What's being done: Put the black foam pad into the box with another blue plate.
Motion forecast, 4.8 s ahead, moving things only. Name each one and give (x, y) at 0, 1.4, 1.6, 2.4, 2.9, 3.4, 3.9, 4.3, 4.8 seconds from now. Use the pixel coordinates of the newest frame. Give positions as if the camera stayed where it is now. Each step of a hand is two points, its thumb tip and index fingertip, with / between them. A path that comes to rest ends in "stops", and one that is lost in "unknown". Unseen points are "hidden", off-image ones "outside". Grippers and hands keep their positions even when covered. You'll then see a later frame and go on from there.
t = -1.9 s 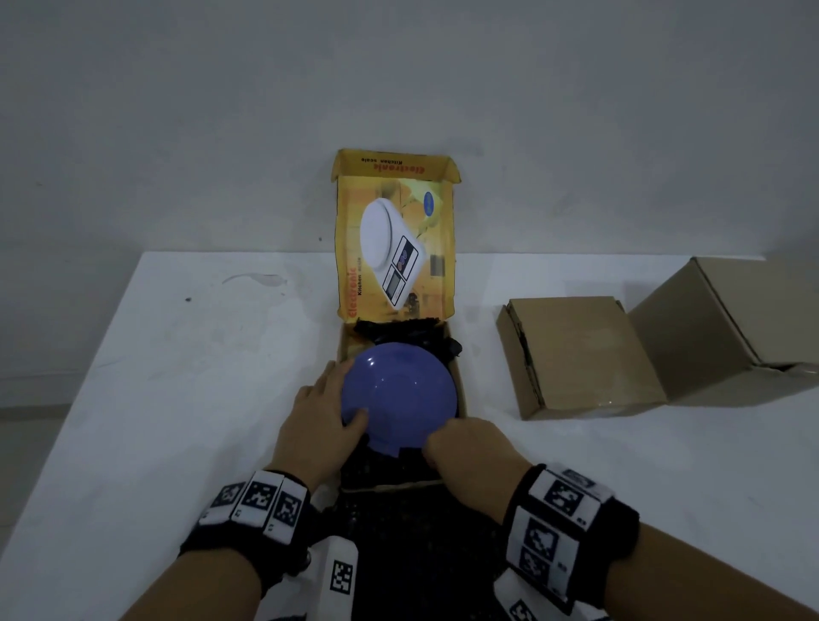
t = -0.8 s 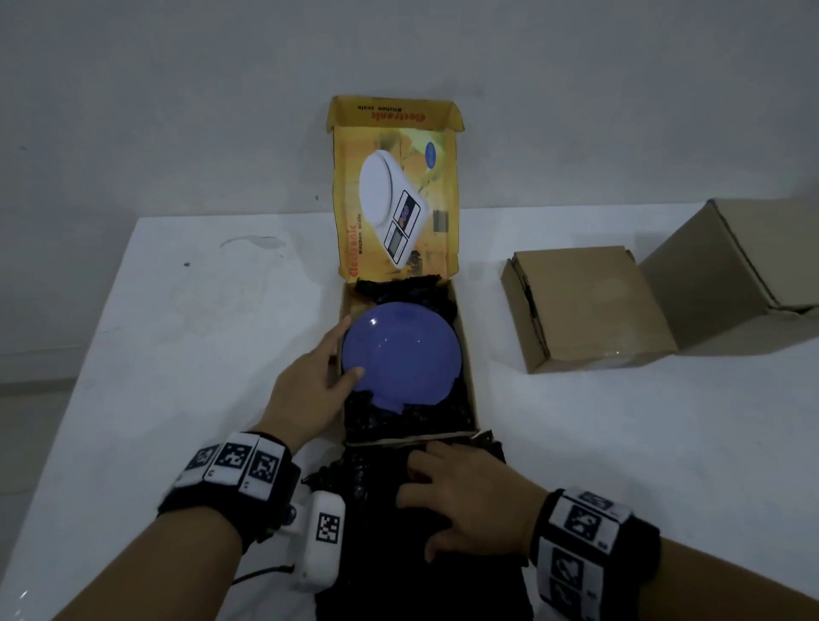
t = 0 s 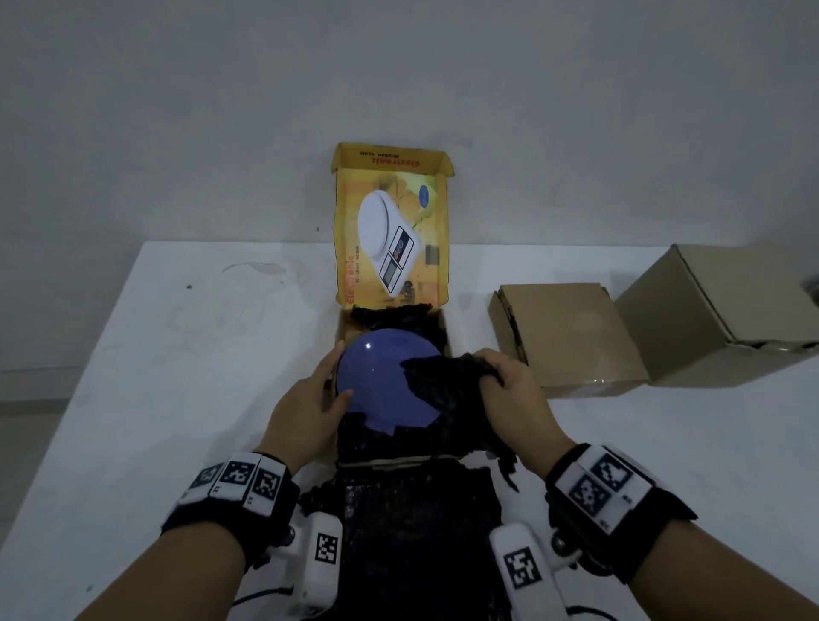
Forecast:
small black foam scrap: (450, 388) (364, 303) (354, 317) (349, 321) (346, 331) (359, 322) stops
left hand: (355, 389)/(341, 340) (338, 369)/(335, 334) stops
right hand: (480, 378)/(460, 376) (365, 311)/(375, 296) (366, 335)/(364, 335) (360, 338)/(360, 341) (364, 331)/(336, 297) (397, 336)/(382, 326) (412, 325)/(398, 324) (401, 406)/(396, 403) (417, 531)/(420, 512)

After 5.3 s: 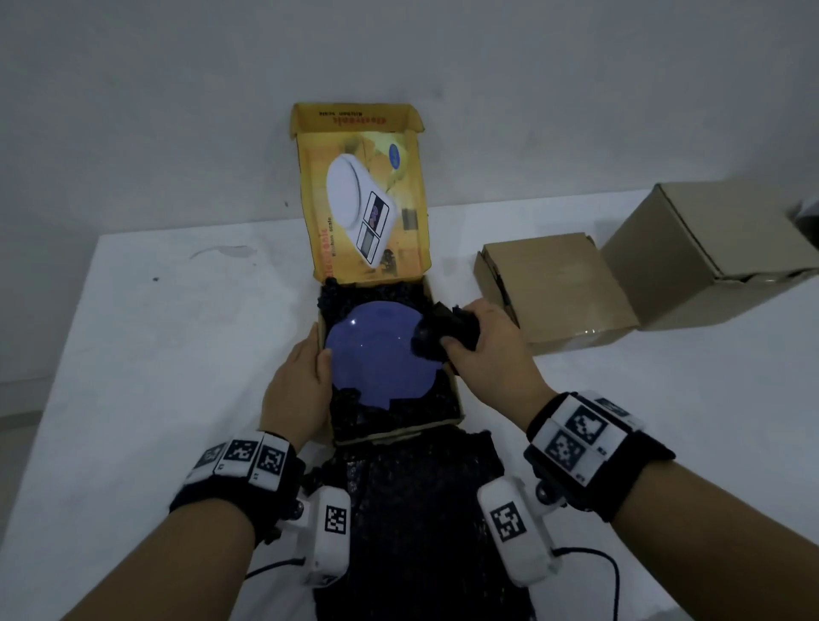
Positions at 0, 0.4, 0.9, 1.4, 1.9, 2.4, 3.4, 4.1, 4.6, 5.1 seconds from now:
small black foam scrap: (444, 329) (415, 281) (378, 277) (372, 285) hidden hidden (383, 274) stops
black foam pad: hidden hidden hidden hidden hidden hidden (402, 485) (387, 344) (373, 351) (380, 353)
left hand: (326, 349)/(318, 316) (330, 340)/(313, 311) (345, 345)/(327, 297) (343, 348)/(331, 298) (342, 348)/(327, 298) (337, 344)/(326, 296) (325, 359)/(311, 317) (311, 345)/(316, 316) (326, 348)/(315, 312) (322, 349)/(314, 315)
right hand: (438, 337)/(452, 325) (414, 310)/(416, 262) (406, 296)/(387, 288) (384, 292)/(376, 278) (381, 292)/(359, 290) (393, 299)/(360, 293) (426, 492)/(415, 465) (434, 320)/(436, 312) (344, 386)/(350, 334) (372, 397)/(368, 383)

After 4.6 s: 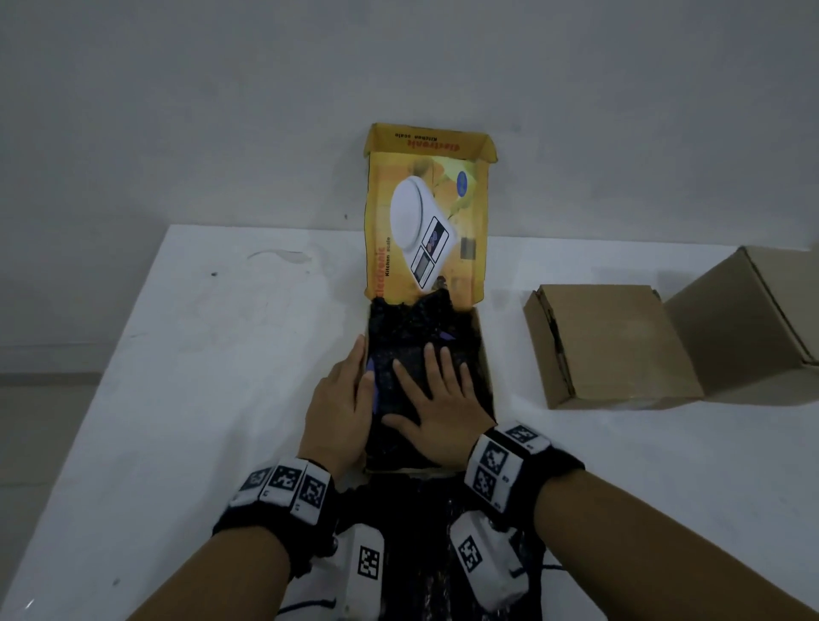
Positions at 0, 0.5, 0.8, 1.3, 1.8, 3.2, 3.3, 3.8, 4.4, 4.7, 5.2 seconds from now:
black foam pad: hidden hidden (430, 540) (459, 410) (421, 386) (426, 390) (426, 390) (426, 390) hidden hidden hidden
black foam pad: hidden hidden hidden (435, 577) (435, 577) (435, 577) (435, 582) (438, 591) (449, 417) (432, 376) (421, 381)
left hand: (371, 372)/(364, 333) (367, 374)/(361, 336) (364, 376)/(361, 342) (364, 377)/(363, 343) (363, 370)/(367, 340) (369, 380)/(369, 344) (370, 381)/(370, 344) (372, 382)/(374, 345) (358, 374)/(375, 350) (361, 376)/(374, 348) (372, 380)/(380, 344)
right hand: (384, 416)/(395, 360) (414, 437)/(411, 420) (444, 544)/(414, 483) (497, 385)/(500, 365) (455, 353)/(459, 343) (415, 490)/(418, 480) (428, 540)/(413, 492) (446, 572)/(410, 529) (500, 378)/(510, 390) (493, 381)/(487, 394) (411, 412)/(434, 319)

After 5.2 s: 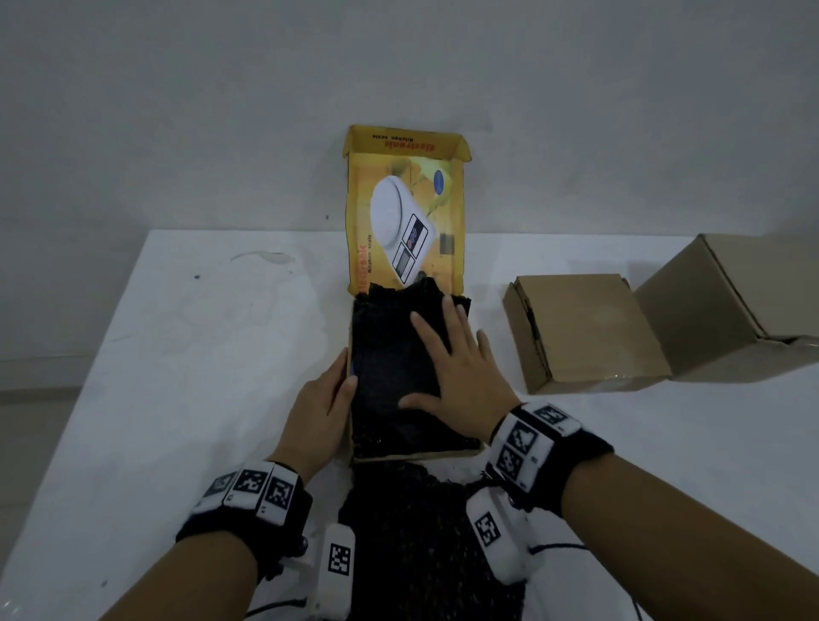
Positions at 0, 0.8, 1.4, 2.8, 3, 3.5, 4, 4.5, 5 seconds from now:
large black bubbly foam pad: (426, 544) (426, 544) (430, 388) (412, 371) stops
left hand: (357, 372)/(364, 337) (357, 373)/(359, 339) (332, 355)/(357, 353) (373, 392)/(334, 321) (377, 393)/(380, 316) (388, 378)/(377, 331) (391, 369)/(377, 298) stops
right hand: (396, 400)/(415, 310) (397, 464)/(405, 447) (468, 346)/(470, 347) (475, 346)/(467, 303) (439, 380)/(422, 332) (455, 383)/(451, 333) (457, 382)/(440, 329) (432, 387)/(435, 306) (430, 381)/(415, 296)

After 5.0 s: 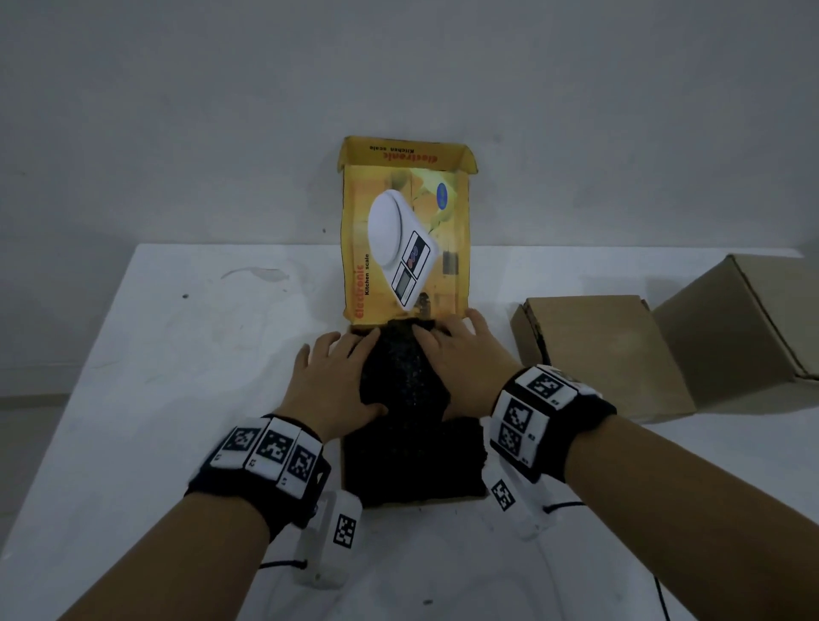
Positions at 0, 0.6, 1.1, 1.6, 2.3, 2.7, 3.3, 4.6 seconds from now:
left hand: (390, 401)/(376, 321) (375, 358)/(374, 319) (392, 364)/(373, 333) (392, 368)/(371, 333) (389, 367)/(370, 332) (390, 369)/(371, 334) (390, 372)/(370, 335) (374, 352)/(366, 314)
right hand: (431, 415)/(416, 322) (464, 452)/(434, 360) (440, 439)/(418, 363) (452, 468)/(439, 414) (446, 469)/(424, 400) (423, 395)/(442, 336) (420, 367)/(446, 325) (445, 453)/(428, 362)

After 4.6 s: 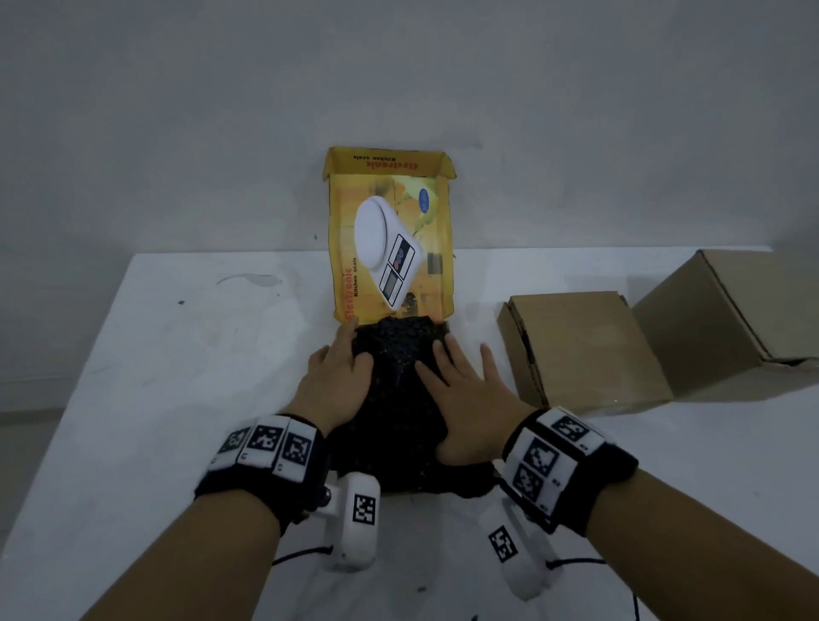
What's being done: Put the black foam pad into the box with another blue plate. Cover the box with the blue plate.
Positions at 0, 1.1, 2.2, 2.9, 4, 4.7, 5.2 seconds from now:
cardboard box with yellow printed inner lid: (393, 309) (393, 309) (393, 309) (395, 308) (408, 373) (402, 406) (404, 410)
large black bubbly foam pad: (401, 407) (411, 407) (401, 404) (397, 402) (405, 437) hidden hidden
left hand: (364, 351)/(357, 315) (354, 380)/(346, 316) (355, 379)/(353, 323) (334, 294)/(367, 298) (361, 326)/(367, 328) (366, 375)/(342, 325) (394, 423)/(356, 339)
right hand: (435, 446)/(417, 359) (446, 384)/(468, 348) (446, 453)/(412, 380) (443, 450)/(411, 375) (465, 317)/(449, 327) (443, 388)/(454, 371) (448, 425)/(469, 417)

